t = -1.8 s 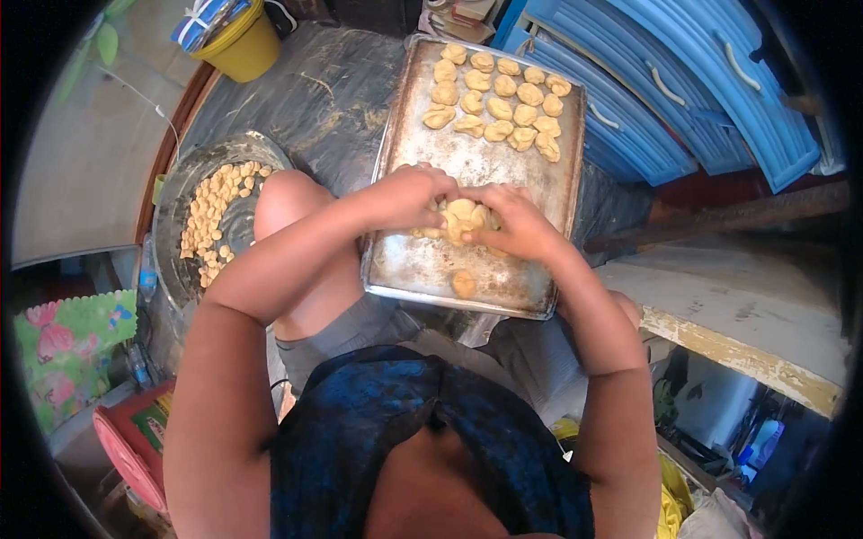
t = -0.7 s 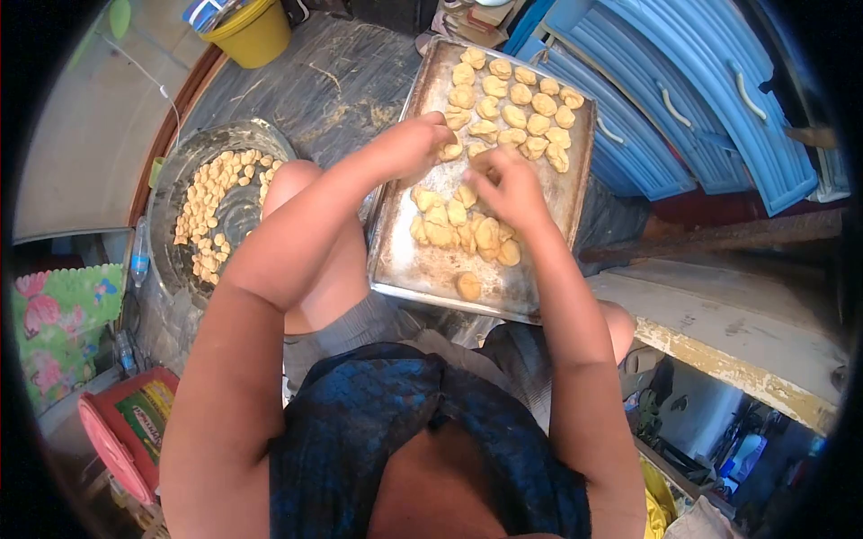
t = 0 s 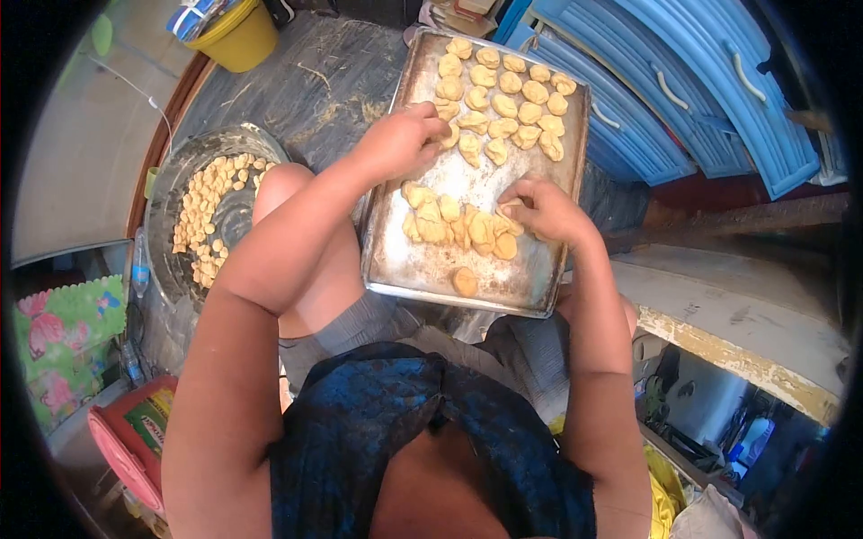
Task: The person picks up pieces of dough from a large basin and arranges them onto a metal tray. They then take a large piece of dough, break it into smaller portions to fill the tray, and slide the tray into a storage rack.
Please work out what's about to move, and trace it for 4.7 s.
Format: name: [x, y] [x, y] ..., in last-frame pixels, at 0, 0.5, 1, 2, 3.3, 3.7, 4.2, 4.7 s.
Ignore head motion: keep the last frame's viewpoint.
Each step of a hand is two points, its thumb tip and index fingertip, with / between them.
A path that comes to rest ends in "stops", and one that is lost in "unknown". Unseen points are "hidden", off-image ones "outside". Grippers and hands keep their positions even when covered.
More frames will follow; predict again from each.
left hand: [433, 143]/[442, 129] [463, 162]/[470, 148] [484, 160]/[489, 149] [409, 196]/[425, 174] [488, 192]/[503, 177] [507, 192]/[511, 185] [493, 189]/[499, 165] [471, 155]/[465, 111]
right hand: [509, 213]/[507, 202] [536, 190]/[548, 175] [543, 168]/[551, 161] [435, 213]/[447, 193] [511, 239]/[503, 220] [545, 199]/[551, 192] [525, 152]/[544, 127] [527, 143]/[551, 121]

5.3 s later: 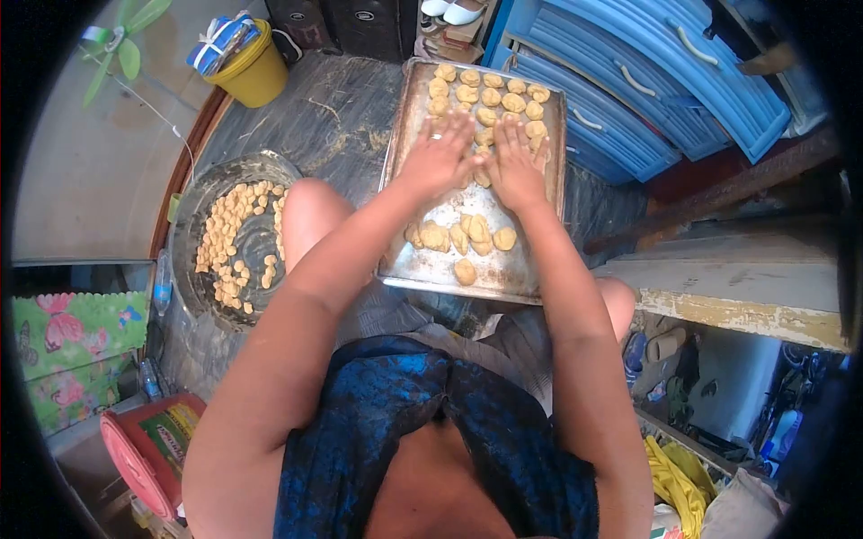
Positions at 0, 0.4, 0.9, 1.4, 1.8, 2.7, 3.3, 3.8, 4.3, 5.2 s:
left hand: [477, 156]/[465, 116] [476, 168]/[472, 130] [427, 235]/[430, 214] [428, 205]/[428, 195] [448, 209]/[448, 196] [494, 212]/[494, 195] [429, 252]/[436, 232] [426, 239]/[431, 223] [443, 238]/[448, 228] [239, 200]/[228, 182]
right hand: [484, 155]/[501, 123] [481, 161]/[497, 130] [476, 219]/[477, 200] [468, 235]/[474, 217] [471, 224]/[478, 207] [524, 237]/[534, 221] [468, 240]/[472, 221] [454, 235]/[452, 219] [481, 245]/[489, 232] [230, 201]/[219, 173]

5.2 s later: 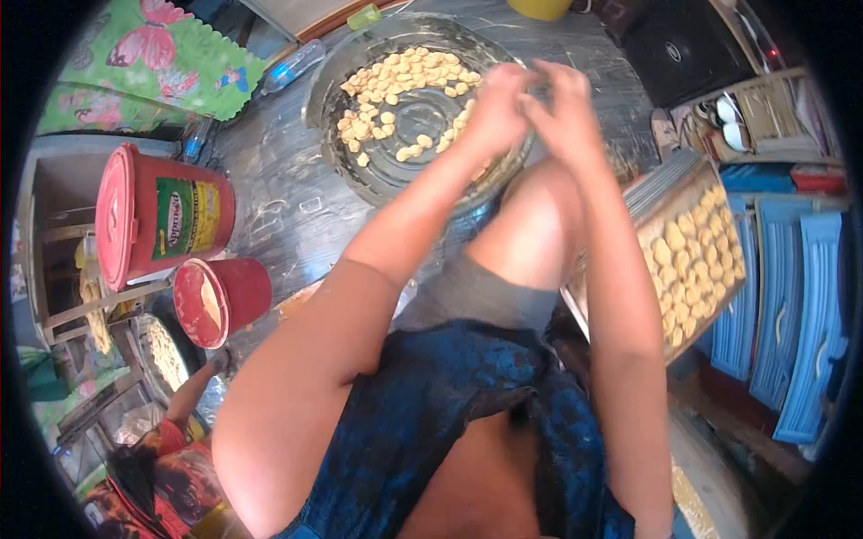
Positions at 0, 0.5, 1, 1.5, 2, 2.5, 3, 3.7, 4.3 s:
handful of dough pieces: hidden hidden hidden [440, 130] [602, 378] [582, 399] [574, 393] [576, 387] [579, 371]
dough piece: hidden hidden hidden hidden hidden [664, 495] [673, 388] [666, 374] [666, 374]
left hand: [528, 103]/[534, 78] [438, 130]/[405, 140] [496, 137]/[493, 124] [442, 104]/[446, 97] [605, 371]/[622, 359] [602, 392]/[609, 389] [591, 382]/[600, 385] [593, 374]/[603, 381] [595, 352]/[602, 368]
right hand: [527, 98]/[541, 63] [475, 143]/[493, 126] [473, 121]/[481, 125] [445, 105]/[445, 94] [613, 381]/[636, 369] [649, 434]/[655, 422] [663, 350]/[673, 346] [705, 312]/[718, 300] [649, 378]/[662, 348]

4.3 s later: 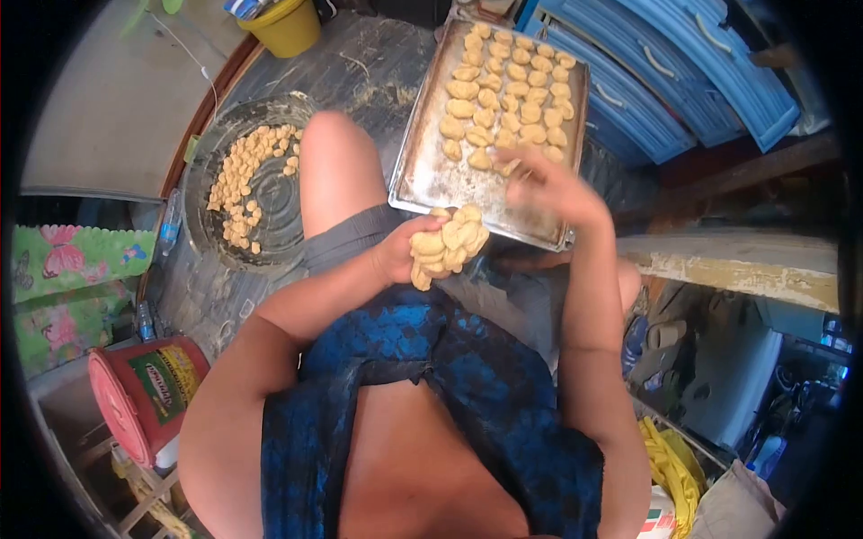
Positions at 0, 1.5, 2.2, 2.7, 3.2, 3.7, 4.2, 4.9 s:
handful of dough pieces: [446, 245] [410, 217] [411, 215] [407, 218] [432, 253] [438, 234] [436, 249] [423, 265]
left hand: [438, 217]/[473, 227] [409, 186]/[435, 189] [413, 185]/[436, 187] [407, 188]/[427, 193] [451, 237]/[464, 240] [453, 208]/[470, 212] [445, 214]/[454, 228] [436, 229]/[450, 248]
right hand: [506, 192]/[498, 161] [446, 197]/[447, 190] [475, 194]/[481, 181] [461, 222]/[460, 204] [462, 232]/[453, 209] [497, 194]/[503, 182] [474, 201]/[479, 186] [442, 264]/[436, 243]

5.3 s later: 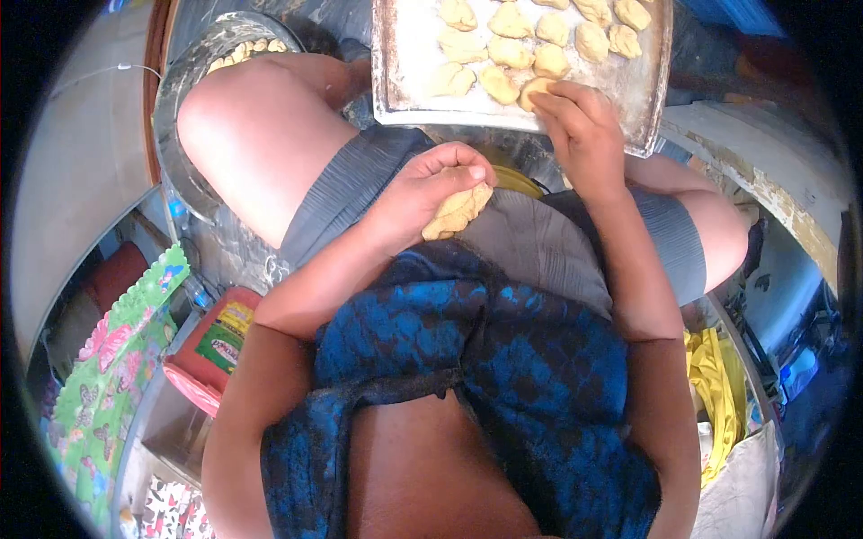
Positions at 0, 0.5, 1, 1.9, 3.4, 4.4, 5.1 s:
handful of dough pieces: [456, 212] [396, 217] [266, 200] [346, 160] hidden hidden hidden
left hand: [479, 171]/[489, 177] [388, 164]/[413, 173] [194, 185]/[236, 189] [300, 121]/[354, 144] [436, 93]/[437, 76] [499, 66]/[509, 56] [551, 36]/[555, 27]
right hand: [547, 113]/[541, 97] [540, 122]/[534, 94] [648, 273]/[645, 260] [489, 146]/[489, 137] [529, 142]/[535, 136] [619, 135]/[620, 112] [594, 91]/[597, 75]

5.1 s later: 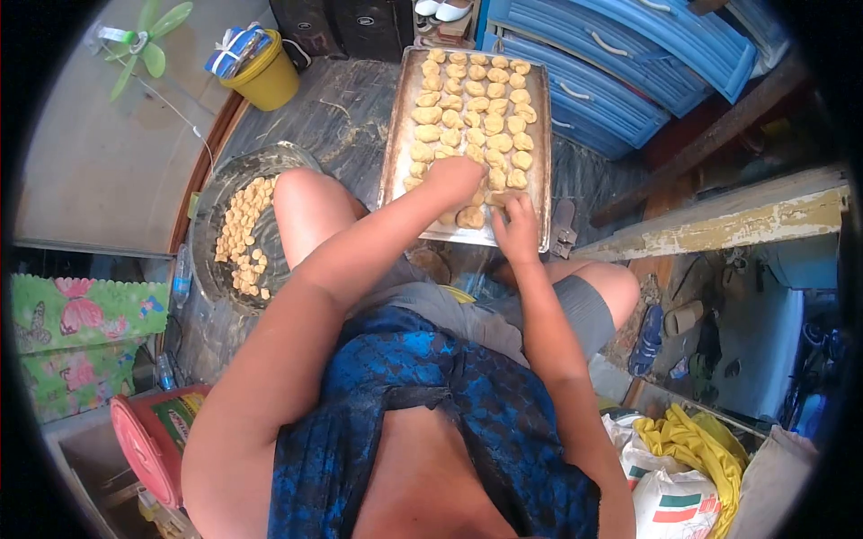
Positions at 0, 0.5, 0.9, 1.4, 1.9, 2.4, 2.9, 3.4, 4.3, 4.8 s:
handful of dough pieces: hidden hidden [429, 219] [452, 235] [467, 239] [461, 245] [469, 231] [484, 233] [489, 230] [448, 220]
dough piece: hidden hidden hidden hidden [483, 240] [484, 219] hidden hidden hidden [489, 221]
left hand: [472, 180]/[475, 176] [460, 195]/[463, 188] [446, 228]/[444, 224] [455, 205]/[468, 208] [465, 217]/[480, 219] [457, 231]/[472, 225] [461, 217]/[479, 211] [493, 216]/[505, 211] [501, 218]/[505, 211] [463, 194]/[467, 194]
right hand: [497, 208]/[497, 197] [486, 214]/[489, 198] [501, 160]/[498, 151] [499, 208]/[499, 199] [481, 257]/[484, 228] [492, 227]/[492, 216] [493, 233]/[495, 213] [521, 218]/[516, 211] [525, 224]/[521, 205] [516, 229]/[515, 220]

